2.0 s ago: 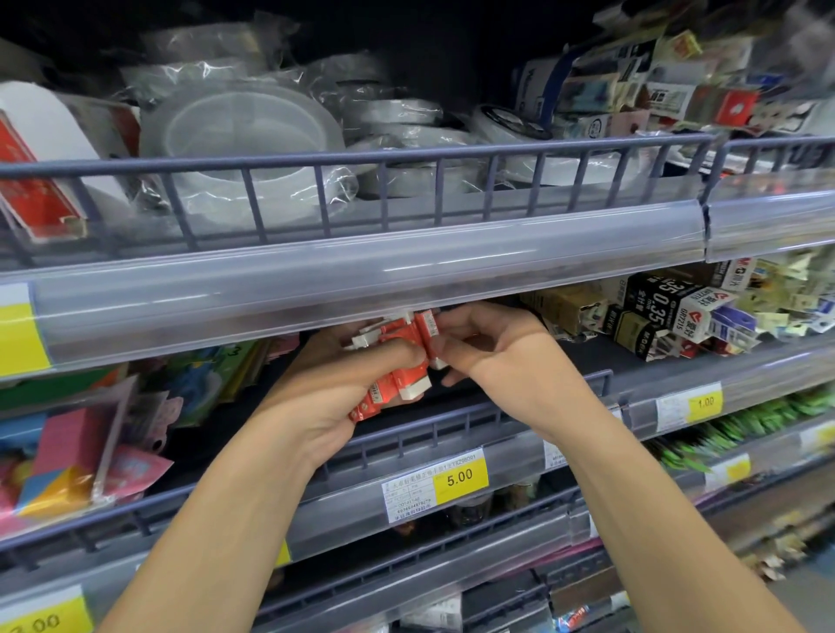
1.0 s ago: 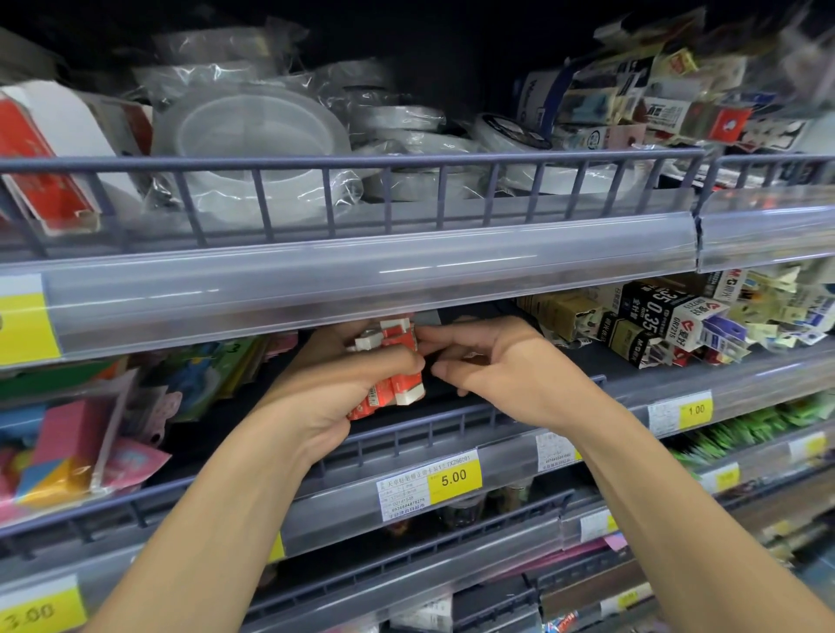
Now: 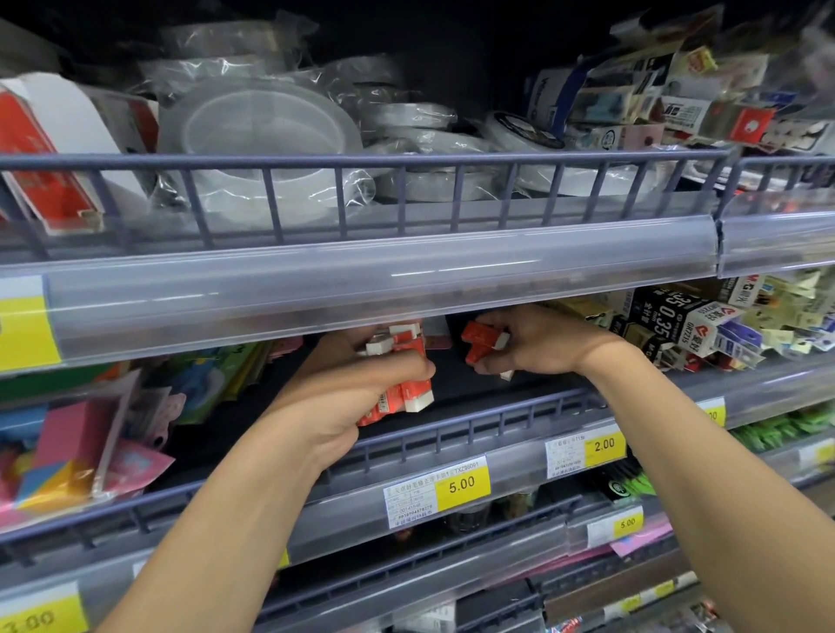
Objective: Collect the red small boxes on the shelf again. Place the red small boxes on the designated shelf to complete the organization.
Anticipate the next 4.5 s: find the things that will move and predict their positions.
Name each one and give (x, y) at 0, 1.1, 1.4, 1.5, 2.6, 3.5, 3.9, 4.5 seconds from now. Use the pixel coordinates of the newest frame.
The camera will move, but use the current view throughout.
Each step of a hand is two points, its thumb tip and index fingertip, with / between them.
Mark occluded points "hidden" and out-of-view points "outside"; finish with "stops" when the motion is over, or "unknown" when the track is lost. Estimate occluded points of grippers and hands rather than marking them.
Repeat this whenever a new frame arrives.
bunch of small red boxes: (395, 372) (319, 540) outside outside hidden hidden hidden hidden
small red box: (484, 335) (497, 492) outside outside outside outside outside hidden
small red box: (485, 358) (462, 512) outside outside outside outside outside hidden
left hand: (439, 374)/(431, 336) (350, 577)/(378, 456) outside outside unknown
right hand: (472, 369)/(468, 323) (441, 513)/(458, 477) outside outside outside outside unknown

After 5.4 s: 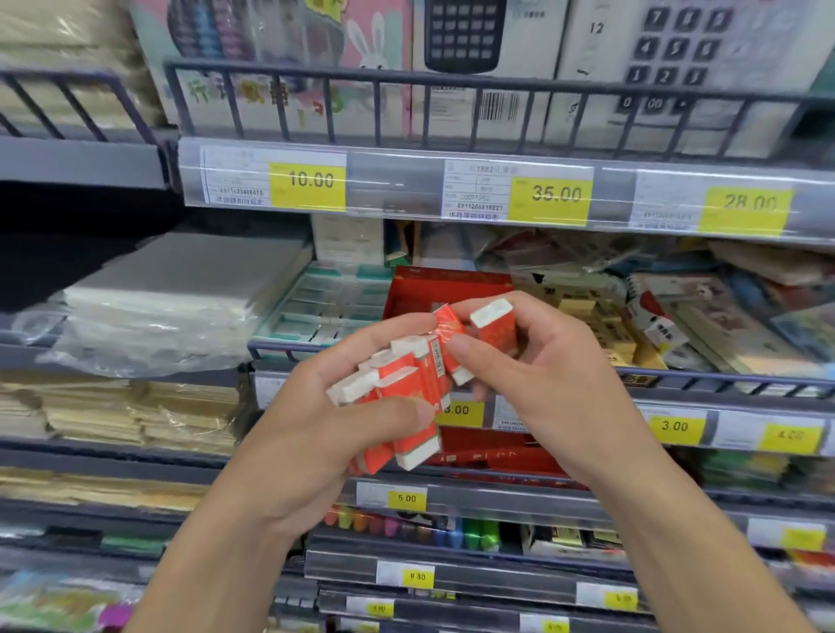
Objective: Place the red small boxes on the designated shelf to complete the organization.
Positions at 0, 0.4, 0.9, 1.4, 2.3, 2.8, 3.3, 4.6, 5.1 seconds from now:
bunch of small red boxes: (390, 398) (352, 372) (315, 352) (294, 346) (300, 342) (324, 345) stops
small red box: (494, 328) (504, 293) (487, 291) (436, 295) (409, 296) hidden hidden hidden hidden
small red box: (451, 341) (411, 319) (371, 299) (350, 292) (355, 289) (383, 284) (481, 273) (465, 300) hidden
left hand: (427, 419)/(433, 327) (381, 388)/(385, 304) (340, 361)/(343, 284) (320, 353)/(325, 279) (326, 352)/(330, 278) (352, 356)/(352, 285) (352, 358)/(354, 285) (353, 362)/(355, 285) (360, 343)/(357, 280)
right hand: (453, 337)/(450, 324) (468, 297)/(474, 302) (477, 295)/(481, 277) (425, 289)/(428, 277) (400, 279)/(405, 282) (386, 288)/(378, 278) (472, 267)/(473, 251) (445, 292)/(440, 282) (358, 328)/(367, 301)

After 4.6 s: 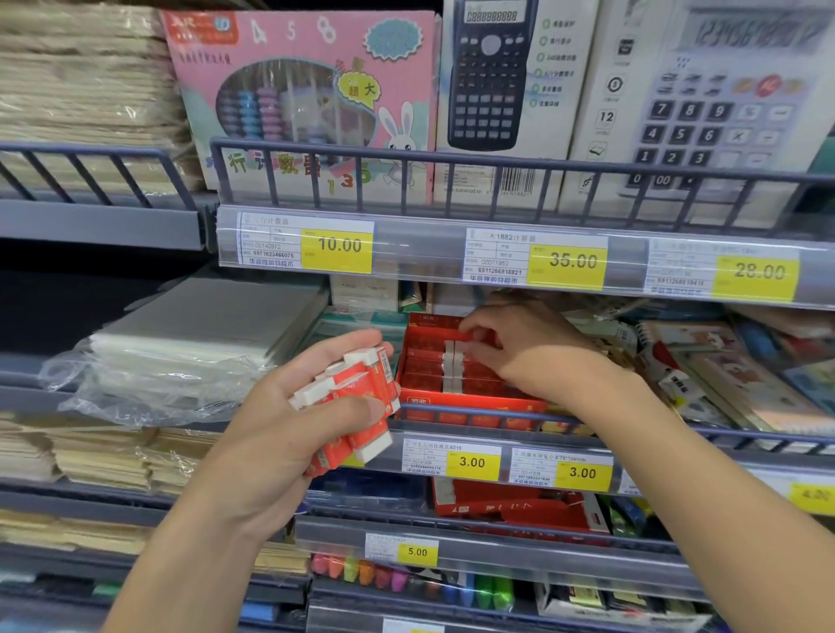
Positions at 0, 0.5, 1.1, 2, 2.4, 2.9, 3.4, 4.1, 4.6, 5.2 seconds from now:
bunch of small red boxes: (350, 405) (350, 397) (331, 393) (330, 389) (334, 390) (350, 398) (340, 402) (334, 397) (334, 394) (348, 395)
small red box: hidden (388, 360) (423, 327) (440, 355) (425, 359) hidden hidden hidden hidden hidden
small red box: hidden hidden hidden hidden hidden hidden (373, 365) (497, 329) (481, 357) (479, 351)
left hand: (376, 421)/(376, 340) (383, 401)/(378, 335) (359, 390)/(354, 333) (360, 388)/(357, 333) (365, 390)/(361, 334) (381, 400)/(374, 335) (372, 399)/(367, 346) (366, 385)/(352, 344) (364, 388)/(354, 344) (382, 384)/(368, 344)
right hand: (460, 342)/(455, 331) (379, 383)/(387, 355) (418, 328)/(408, 312) (431, 358)/(423, 336) (421, 367)/(412, 344) (399, 345)/(388, 337) (382, 362)/(364, 351) (479, 337)/(480, 318) (464, 370)/(461, 352) (463, 356)/(455, 342)

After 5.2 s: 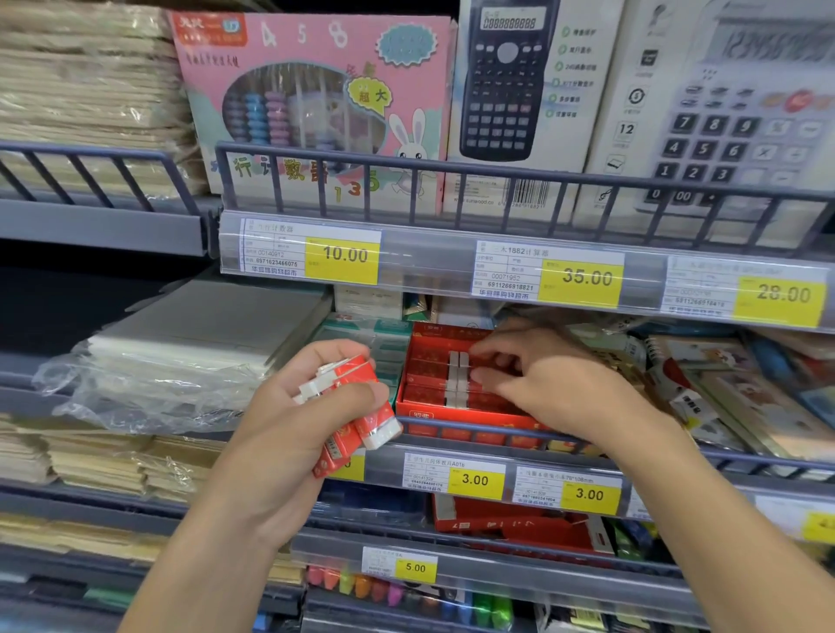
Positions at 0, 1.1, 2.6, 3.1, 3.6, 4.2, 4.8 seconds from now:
bunch of small red boxes: (350, 410) (331, 409) (360, 430) (360, 427) (366, 427) (358, 419) (373, 424)
small red box: hidden hidden (397, 409) (425, 379) (444, 394) (488, 392) (490, 390)
left hand: (385, 400)/(371, 356) (365, 401)/(356, 354) (409, 422)/(398, 371) (409, 407)/(393, 366) (412, 410)/(399, 369) (390, 405)/(389, 365) (415, 403)/(412, 362)
right hand: (468, 369)/(461, 355) (470, 367)/(460, 345) (414, 401)/(387, 365) (441, 369)/(433, 344) (453, 407)/(432, 377) (484, 397)/(480, 383) (475, 382)/(466, 376)

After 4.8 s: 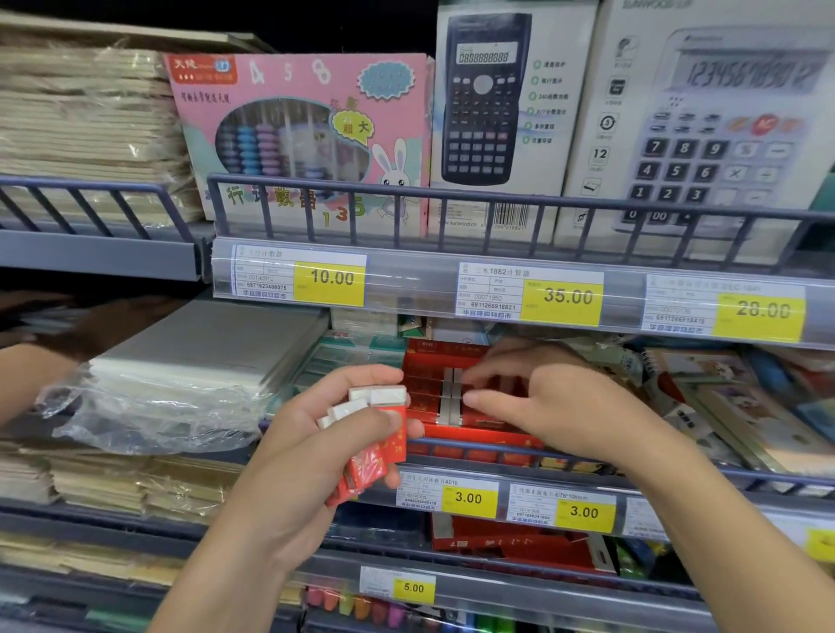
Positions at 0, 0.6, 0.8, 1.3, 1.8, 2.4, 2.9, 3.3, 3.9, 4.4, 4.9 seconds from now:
bunch of small red boxes: (361, 444) (348, 447) (352, 446) (320, 436) (326, 440) (343, 455) (364, 453) (349, 451) (355, 452) (366, 449) (363, 466)
small red box: (389, 418) (406, 393) (413, 393) (432, 395) (417, 413) (418, 404) (418, 404) (418, 404) (418, 404) hidden hidden
small red box: hidden hidden hidden hidden hidden (378, 422) (420, 402) (486, 396) (477, 409) hidden hidden
left hand: (401, 422)/(401, 381) (398, 415)/(391, 383) (399, 407)/(392, 380) (353, 402)/(345, 381) (365, 404)/(351, 384) (392, 409)/(385, 382) (408, 390)/(398, 394) (387, 375)/(374, 407) (397, 384)/(382, 409) (394, 367)/(395, 403) (379, 351)/(394, 400)
right hand: (465, 399)/(457, 393) (434, 384)/(413, 361) (434, 397)/(419, 373) (444, 385)/(440, 378) (418, 411)/(425, 408) (430, 375)/(427, 374) (426, 407)/(412, 390) (489, 380)/(486, 380) (463, 407)/(472, 409) (434, 403)/(439, 389) (377, 459)/(371, 395)

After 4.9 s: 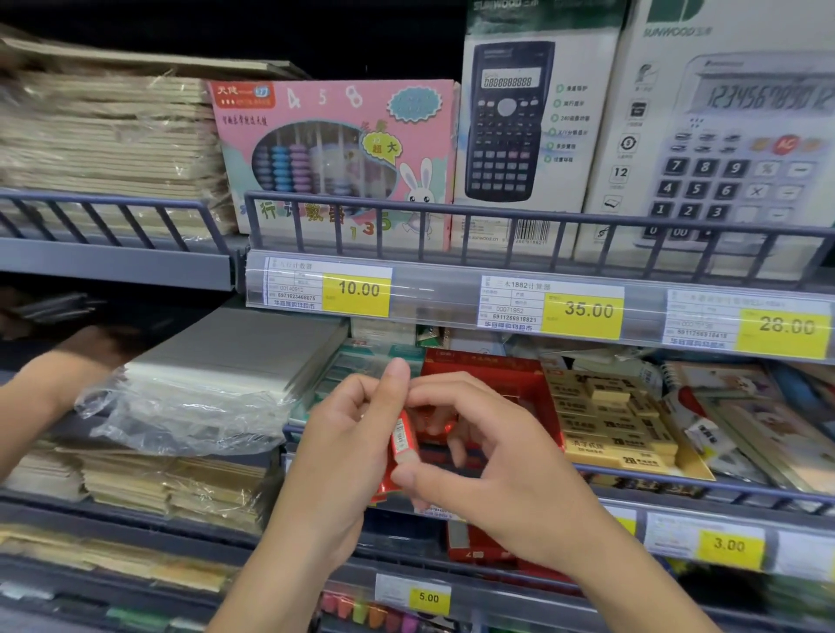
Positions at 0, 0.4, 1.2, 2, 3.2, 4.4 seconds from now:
bunch of small red boxes: (386, 472) (379, 476) (370, 457) (348, 440) (347, 428) (384, 428)
small red box: (404, 444) (435, 412) (467, 378) (445, 367) hidden (444, 375)
small red box: hidden hidden (382, 407) (365, 418) (410, 408) (497, 379)
left hand: (403, 361)/(416, 408) (420, 391)/(427, 401) (398, 388)/(396, 372) (379, 379)/(385, 388) (402, 388)/(409, 393) (404, 393)/(393, 366)
right hand: (400, 467)/(394, 403) (455, 393)/(450, 376) (459, 376)/(467, 367) (444, 374)/(439, 359) (419, 403)/(430, 368) (505, 380)/(490, 363)

